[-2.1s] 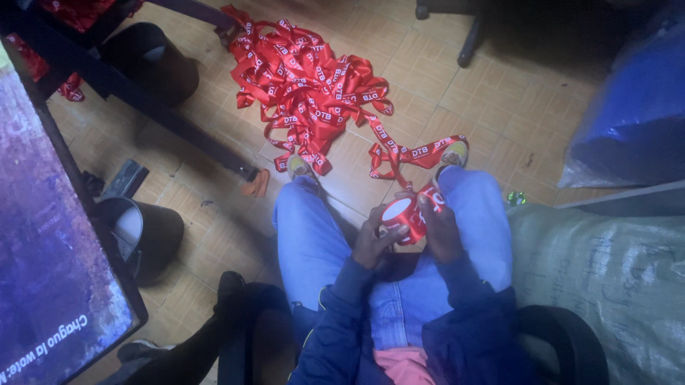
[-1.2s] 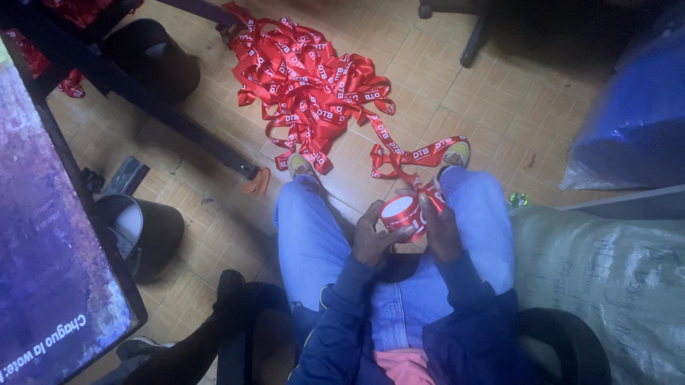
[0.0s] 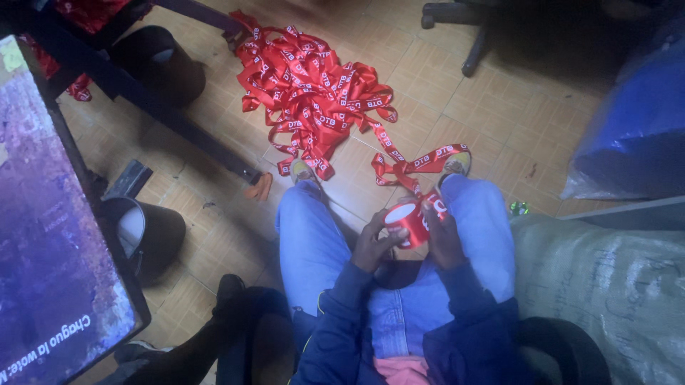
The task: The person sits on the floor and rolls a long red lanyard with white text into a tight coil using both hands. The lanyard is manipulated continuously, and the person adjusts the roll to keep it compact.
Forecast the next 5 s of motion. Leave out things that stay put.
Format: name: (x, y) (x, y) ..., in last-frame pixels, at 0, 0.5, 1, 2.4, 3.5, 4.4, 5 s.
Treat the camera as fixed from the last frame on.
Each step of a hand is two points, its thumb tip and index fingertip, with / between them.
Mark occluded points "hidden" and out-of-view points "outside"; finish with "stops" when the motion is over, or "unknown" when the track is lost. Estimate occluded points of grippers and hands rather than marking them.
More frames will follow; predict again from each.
right hand: (419, 198)/(424, 210) (401, 191)/(408, 207) (412, 201)/(416, 206) (402, 191)/(401, 205) (414, 207)/(406, 216) (416, 201)/(405, 219) (410, 202)/(401, 219)

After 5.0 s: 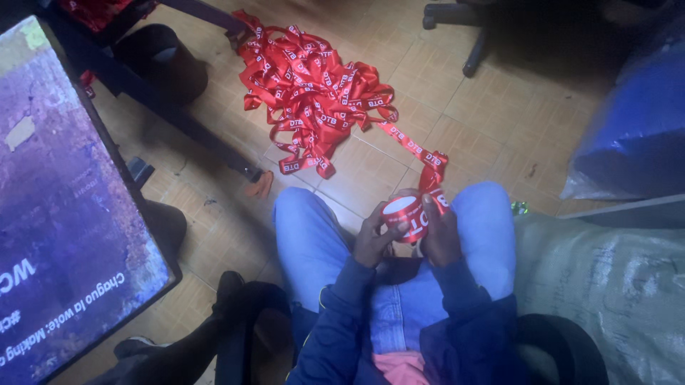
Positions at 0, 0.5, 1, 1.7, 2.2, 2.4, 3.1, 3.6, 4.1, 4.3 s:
right hand: (417, 187)/(408, 205) (417, 192)/(409, 211) (416, 190)/(413, 202) (421, 188)/(418, 207) (428, 195)/(418, 193) (418, 192)/(411, 192) (426, 189)/(423, 199) (422, 189)/(411, 198) (432, 188)/(415, 188) (428, 193)/(423, 200)

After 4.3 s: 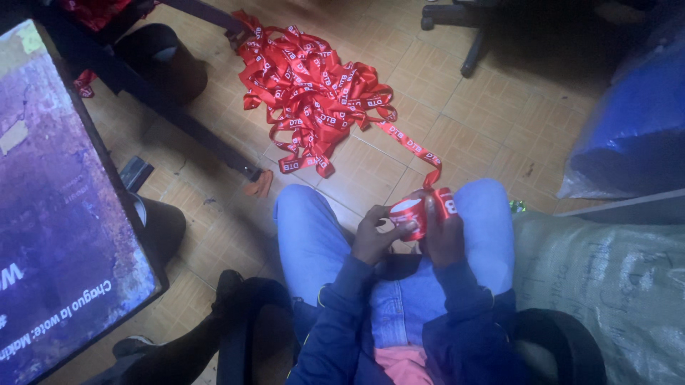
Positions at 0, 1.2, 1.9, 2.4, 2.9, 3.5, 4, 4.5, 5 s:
left hand: (410, 222)/(403, 213) (413, 224)/(401, 215) (415, 230)/(409, 215) (416, 224)/(409, 205) (421, 228)/(413, 215) (415, 228)/(410, 214) (416, 221)/(409, 204) (423, 220)/(416, 201) (420, 213)/(415, 197)
right hand: (424, 194)/(420, 201) (423, 197)/(417, 190) (421, 188)/(411, 197) (426, 191)/(405, 191) (429, 190)/(411, 188) (425, 189)/(409, 191) (424, 184)/(405, 186) (423, 184)/(410, 186) (421, 178)/(406, 180)

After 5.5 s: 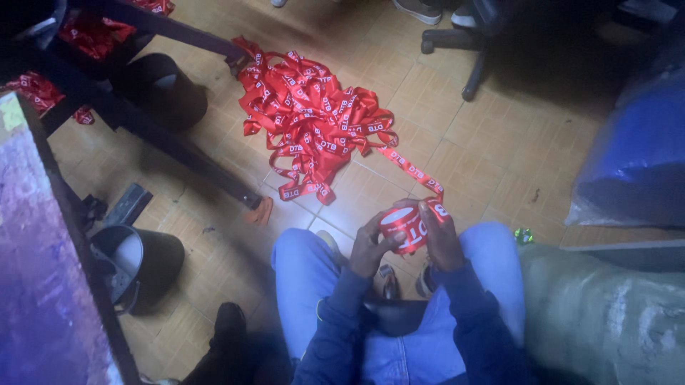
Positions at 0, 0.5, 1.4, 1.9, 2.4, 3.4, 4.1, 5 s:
red lanyard ribbon roll with white text: (405, 229) (402, 208) (400, 188) (403, 204) (405, 215) (404, 233) (410, 246) (407, 252)
left hand: (414, 236)/(407, 222) (409, 215)/(404, 204) (413, 199)/(394, 193) (414, 210)/(398, 207) (411, 219)/(399, 220) (415, 234)/(402, 235) (409, 238)/(410, 239) (417, 257)/(400, 252)
right hand: (418, 197)/(403, 203) (414, 179)/(400, 187) (414, 169)/(405, 165) (421, 183)/(414, 190) (426, 197)/(416, 198) (428, 214)/(416, 216) (422, 218)/(410, 226) (420, 240)/(416, 221)

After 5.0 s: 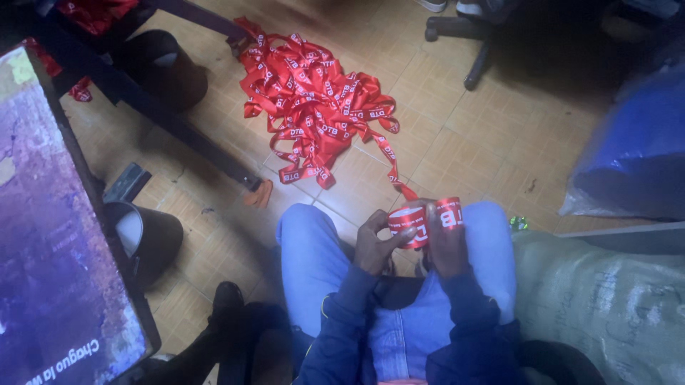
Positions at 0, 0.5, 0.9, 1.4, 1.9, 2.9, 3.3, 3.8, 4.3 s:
red lanyard ribbon roll with white text: (409, 227) (409, 228) (413, 229) (409, 236) (408, 242) (403, 240) (402, 237) (407, 236) (411, 235)
left hand: (418, 233)/(401, 229) (415, 231)/(404, 229) (415, 237)/(416, 222) (420, 244)/(419, 224) (418, 252)/(415, 224) (413, 249)/(397, 237) (408, 245)/(397, 236) (412, 245)/(400, 238) (411, 241)/(403, 238)
right hand: (423, 214)/(419, 195) (419, 200)/(423, 197) (435, 204)/(413, 203) (425, 209)/(417, 224) (421, 212)/(414, 228) (425, 212)/(421, 233) (420, 222)/(419, 230) (430, 216)/(424, 222) (425, 216)/(430, 214)

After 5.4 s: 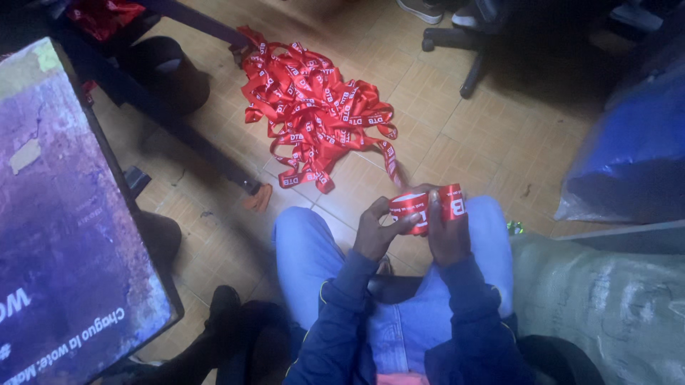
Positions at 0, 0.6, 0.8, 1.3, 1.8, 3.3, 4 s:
red lanyard ribbon roll with white text: (411, 212) (417, 206) (423, 200) (434, 181) (465, 167) (403, 168) (435, 175)
left hand: (418, 221)/(408, 213) (430, 205)/(415, 205) (422, 197)/(431, 200) (435, 177)/(442, 165) (473, 156)/(469, 157) (415, 165)/(410, 165) (433, 171)/(433, 173)
right hand: (429, 182)/(425, 202) (428, 183)/(422, 172) (435, 181)/(432, 180) (452, 158)/(426, 164) (488, 142)/(464, 147) (423, 146)/(413, 152) (446, 152)/(436, 159)

